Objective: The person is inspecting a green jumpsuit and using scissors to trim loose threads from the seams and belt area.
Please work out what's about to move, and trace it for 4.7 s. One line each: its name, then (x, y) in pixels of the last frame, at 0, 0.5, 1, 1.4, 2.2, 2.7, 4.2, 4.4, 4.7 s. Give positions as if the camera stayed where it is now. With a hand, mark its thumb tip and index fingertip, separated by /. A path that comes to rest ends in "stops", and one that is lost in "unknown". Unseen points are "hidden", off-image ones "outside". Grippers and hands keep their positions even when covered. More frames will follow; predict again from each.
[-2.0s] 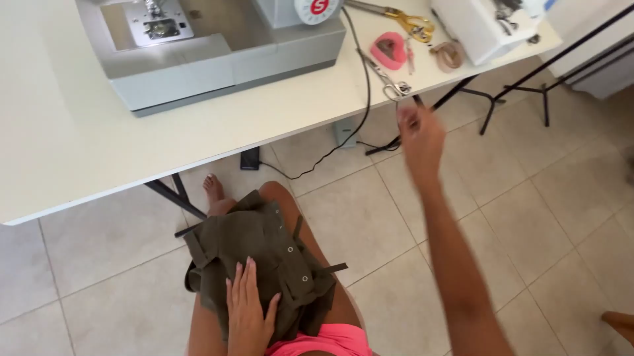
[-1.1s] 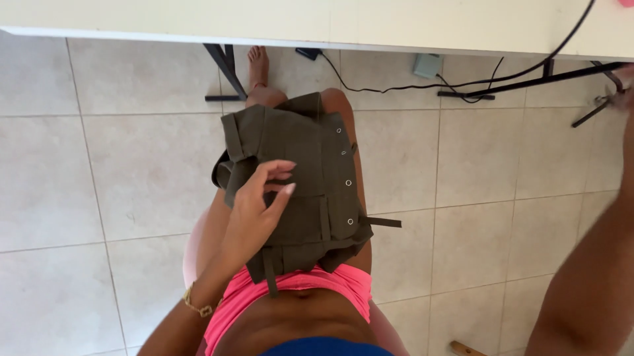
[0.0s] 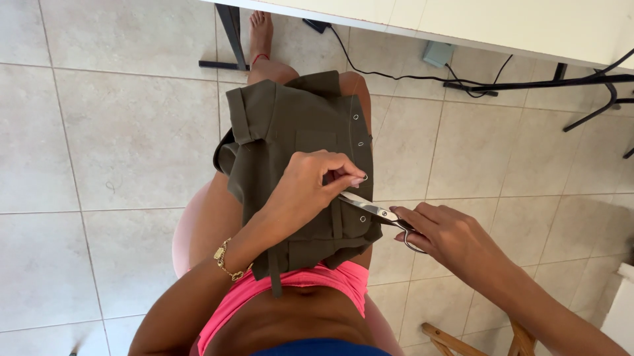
olive green jumpsuit: (299, 176) (300, 176) (299, 172) (300, 174) (305, 176) (331, 183) stops
silver scissors: (385, 215) (385, 214) (401, 218) (393, 217) (382, 211) (485, 172) outside outside outside
left hand: (359, 178)/(363, 179) (361, 177)/(365, 179) (347, 200)/(345, 186) (343, 187)/(347, 174) (345, 170)/(346, 163) (207, 38)/(204, 27) outside outside (113, 23)/outside
right hand: (399, 236)/(399, 215) (401, 230)/(397, 213) (421, 241)/(415, 217) (405, 240)/(405, 218) (399, 229)/(396, 210) (465, 199)/(478, 177) outside (615, 100)/outside unknown

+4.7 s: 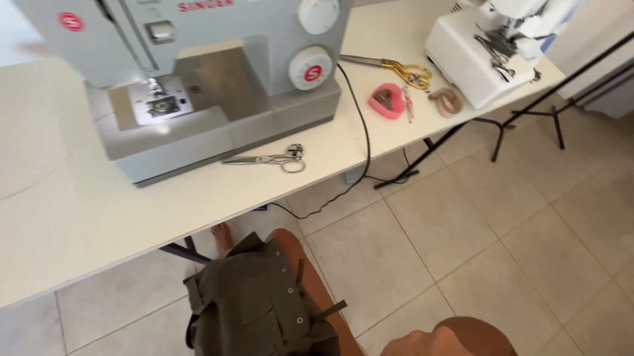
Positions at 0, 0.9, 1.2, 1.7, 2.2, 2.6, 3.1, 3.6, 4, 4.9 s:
olive green jumpsuit: (258, 302) (271, 320) (277, 324) outside outside outside outside outside outside outside
left hand: (103, 295)/(71, 281) (231, 278)/(219, 291) (228, 271)/(220, 268) (405, 311)/(397, 302) unknown

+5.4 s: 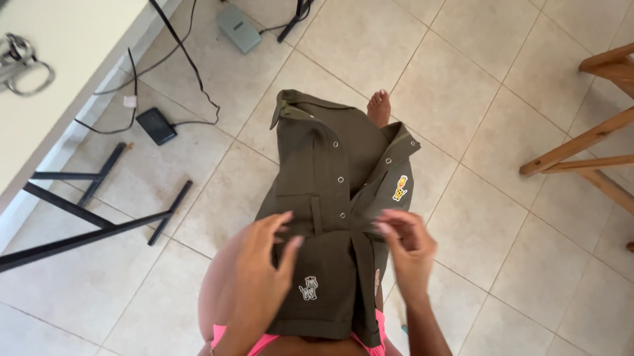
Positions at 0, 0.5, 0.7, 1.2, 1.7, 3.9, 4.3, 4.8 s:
olive green jumpsuit: (335, 213) (330, 199) (328, 198) (327, 195) (325, 204) (384, 218) (382, 225) (383, 225)
left hand: (296, 240)/(287, 214) (313, 224)/(316, 209) (314, 217)/(314, 209) (314, 218)/(313, 207) (283, 238)/(282, 217) (368, 210)/(369, 190) (369, 220)/(381, 208) (362, 230)/(378, 217)
right hand: (382, 226)/(386, 214) (339, 225)/(336, 218) (336, 221)/(333, 214) (332, 216)/(316, 203) (382, 200)/(374, 186) outside (543, 294)/(547, 280) (411, 240)/(410, 235)

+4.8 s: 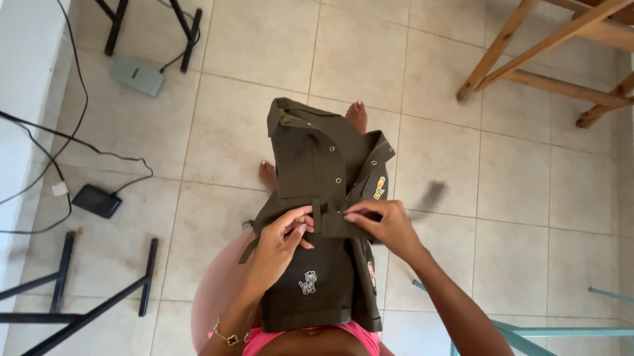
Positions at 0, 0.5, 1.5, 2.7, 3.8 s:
olive green jumpsuit: (322, 213) (319, 201) (320, 217) outside hidden
olive green fabric belt: (349, 223) (323, 216) (318, 214) outside hidden
left hand: (301, 227)/(310, 208) (304, 218)/(297, 208) (255, 170)/(268, 195) unknown
right hand: (346, 217)/(344, 212) (320, 210)/(319, 208) (405, 172)/(384, 187) (628, 180)/outside unknown

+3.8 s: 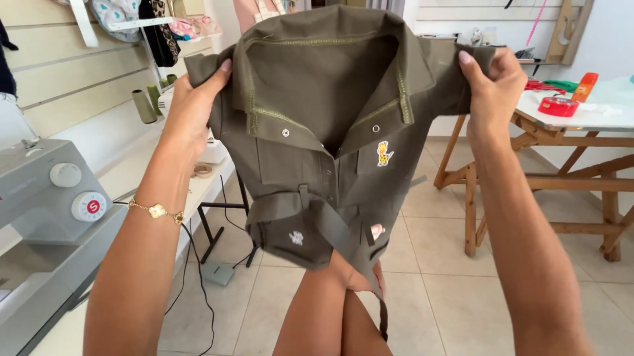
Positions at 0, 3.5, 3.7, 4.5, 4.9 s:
olive green jumpsuit: (322, 153) (289, 140) (317, 215) (326, 299) (321, 310)
olive green fabric belt: (312, 206) (264, 218) (279, 294) (297, 309) (294, 292)
right hand: (461, 56)/(476, 64) outside (466, 58)/(481, 52) (381, 227)/(388, 224) (395, 278)/(382, 284)

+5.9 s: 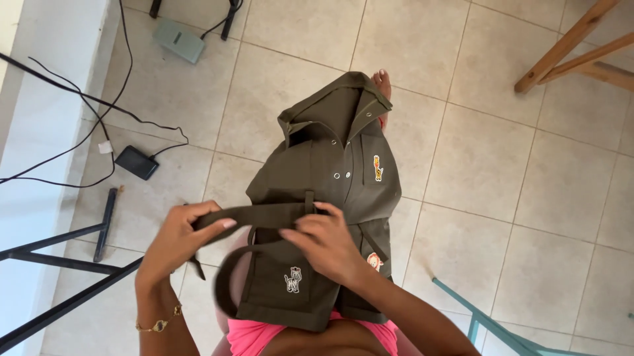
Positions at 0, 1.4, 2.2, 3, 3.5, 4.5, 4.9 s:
olive green jumpsuit: (325, 203) (325, 203) (325, 203) (322, 190) (354, 168) hidden hidden
olive green fabric belt: (272, 216) (261, 219) (312, 203) (311, 207) (337, 196) outside hidden
left hand: (236, 224)/(226, 237) (119, 218)/(116, 229) (190, 209)/(186, 195) (268, 117)/(274, 119) (231, 16)/outside unknown
right hand: (304, 241)/(291, 234) (244, 329)/(268, 327) (432, 185)/(440, 180) (408, 98)/(400, 95) (618, 73)/outside unknown

